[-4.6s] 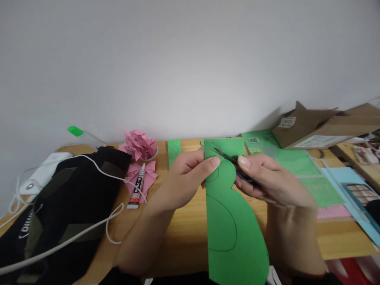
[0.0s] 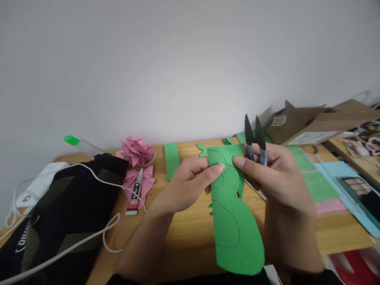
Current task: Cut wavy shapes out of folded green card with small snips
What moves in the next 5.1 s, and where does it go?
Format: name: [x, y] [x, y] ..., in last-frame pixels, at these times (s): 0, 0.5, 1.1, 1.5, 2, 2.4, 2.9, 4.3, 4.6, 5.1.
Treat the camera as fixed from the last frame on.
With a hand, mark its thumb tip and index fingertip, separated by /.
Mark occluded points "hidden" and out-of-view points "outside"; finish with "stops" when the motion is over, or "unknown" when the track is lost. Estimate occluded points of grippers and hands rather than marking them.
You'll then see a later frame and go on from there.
folded green card with wavy cut: [230, 206] [229, 193] [220, 183] [218, 183] [230, 196] [232, 201] [231, 200] [226, 207] [219, 202] [205, 199]
small black snips with blue handles: [256, 147] [254, 147] [263, 141] [231, 168] [232, 163] [231, 163] [231, 163] [235, 169] [230, 163] [231, 165]
left hand: [225, 164]/[211, 187] [223, 161]/[210, 183] [202, 145]/[197, 167] [197, 139]/[194, 162] [206, 151]/[206, 174] [207, 153]/[204, 177] [206, 153]/[202, 177] [210, 151]/[215, 172] [201, 145]/[200, 177] [201, 137]/[200, 170]
right hand: [231, 157]/[258, 174] [227, 159]/[256, 173] [253, 141]/[239, 153] [227, 163]/[221, 181] [231, 161]/[240, 190] [231, 161]/[246, 194] [230, 160]/[246, 194] [239, 161]/[239, 194] [232, 158]/[239, 187] [233, 156]/[230, 186]

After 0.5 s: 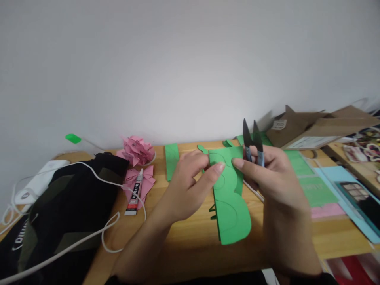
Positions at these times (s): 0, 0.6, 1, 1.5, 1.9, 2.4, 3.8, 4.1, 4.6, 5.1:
folded green card with wavy cut: [228, 195] [219, 184] [217, 184] [229, 197] [231, 202] [230, 201] [225, 207] [218, 202] [205, 200] [210, 201]
small black snips with blue handles: [254, 150] [262, 144] [231, 170] [232, 165] [231, 165] [230, 165] [235, 170] [230, 165] stops
left hand: [223, 163]/[210, 184] [203, 146]/[197, 169] [198, 140]/[195, 163] [206, 153]/[206, 175] [207, 155]/[204, 178] [207, 154]/[202, 178] [210, 152]/[215, 173] [201, 146]/[200, 178] [202, 139]/[200, 171] [203, 143]/[198, 171]
right hand: [227, 161]/[255, 175] [252, 144]/[239, 155] [227, 164]/[220, 182] [231, 162]/[239, 192] [231, 163]/[245, 196] [230, 162]/[245, 196] [238, 163]/[238, 195] [231, 160]/[238, 189] [233, 158]/[230, 188] [229, 159]/[227, 189]

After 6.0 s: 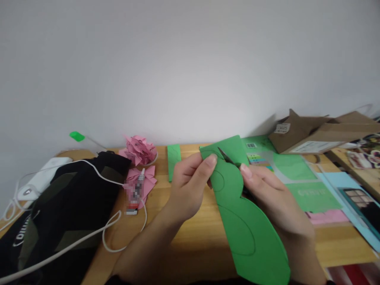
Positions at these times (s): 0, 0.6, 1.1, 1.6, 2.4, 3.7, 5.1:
folded green card with wavy cut: [239, 207] [241, 208] [240, 208] [239, 207] [239, 206] [239, 205] [228, 197]
left hand: [213, 155]/[210, 179] [212, 156]/[210, 181] [212, 156]/[208, 182] [212, 155]/[206, 181] [213, 155]/[206, 180] [212, 154]/[207, 180] [210, 177]/[206, 192]
right hand: [238, 166]/[252, 205] [236, 164]/[251, 203] [235, 164]/[251, 202] [234, 164]/[249, 201] [234, 162]/[251, 201] [232, 163]/[248, 200] [226, 184]/[239, 194]

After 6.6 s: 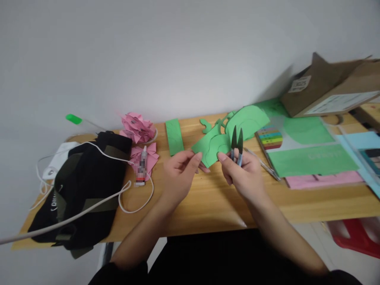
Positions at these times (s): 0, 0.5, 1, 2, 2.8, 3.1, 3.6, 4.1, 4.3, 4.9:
folded green card with wavy cut: [229, 135] [228, 136] [218, 116] [224, 134] [217, 137] [210, 142] [206, 145] [204, 156] stops
small black snips with blue handles: [236, 149] [238, 147] [226, 172] [219, 169] [216, 169] [216, 169] [212, 169] [201, 179] stops
left hand: [205, 152]/[202, 167] [209, 164]/[205, 176] [200, 153]/[199, 165] [208, 158]/[208, 171] [207, 157]/[207, 171] [207, 156]/[207, 170] [205, 159]/[203, 171] [198, 169]/[195, 179] stops
right hand: [216, 151]/[230, 172] [217, 151]/[231, 170] [229, 164]/[218, 181] [219, 159]/[214, 183] [214, 159]/[218, 187] [214, 158]/[216, 185] [210, 159]/[213, 183] [199, 170]/[203, 189] stops

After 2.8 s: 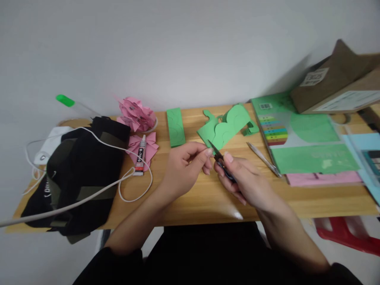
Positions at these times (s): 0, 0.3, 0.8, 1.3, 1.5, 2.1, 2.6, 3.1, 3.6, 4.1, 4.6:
folded green card with wavy cut: [224, 128] [216, 133] [211, 137] [206, 149] [206, 148] [206, 148] [205, 147] [203, 146] [214, 150] stops
small black snips with blue handles: [221, 162] [221, 162] [216, 162] [202, 172] [201, 172] [200, 170] [200, 169] [207, 182] [221, 162] [224, 165] [223, 165]
left hand: [212, 150]/[211, 164] [212, 149]/[211, 163] [209, 151]/[206, 164] [199, 162]/[195, 172] [199, 162]/[195, 172] [197, 163]/[195, 173] [198, 163]/[195, 172] [196, 161]/[194, 168] [205, 170]/[205, 177] [207, 171]/[203, 182] [209, 172]/[206, 184]
right hand: [220, 152]/[222, 181] [220, 151]/[220, 179] [214, 152]/[215, 177] [200, 163]/[203, 182] [200, 163]/[203, 183] [199, 162]/[204, 183] [198, 161]/[204, 184] [206, 172]/[205, 192] [206, 163]/[213, 177] [207, 172]/[219, 184] [208, 172]/[216, 181]

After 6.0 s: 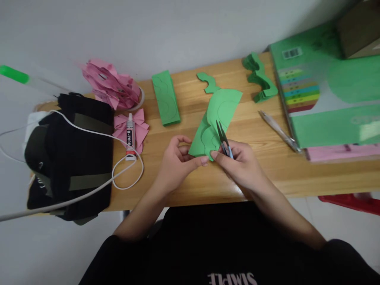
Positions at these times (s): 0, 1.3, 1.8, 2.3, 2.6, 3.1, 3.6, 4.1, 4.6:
folded green card with wavy cut: [214, 123] [200, 113] [213, 118] [214, 119] [213, 121] [215, 122] [214, 122] [212, 121] [210, 120]
small black snips with blue handles: [224, 142] [230, 162] [220, 159] [218, 160] stops
left hand: [211, 159]/[192, 146] [206, 147]/[199, 152] [213, 152]/[207, 159] stops
right hand: [207, 152]/[220, 163] [229, 155]/[222, 170] [221, 153]/[217, 175] [218, 154]/[224, 176] [218, 155]/[228, 176] [217, 155]/[229, 178] [216, 156]/[228, 177] [216, 154]/[225, 177] [216, 153]/[225, 176]

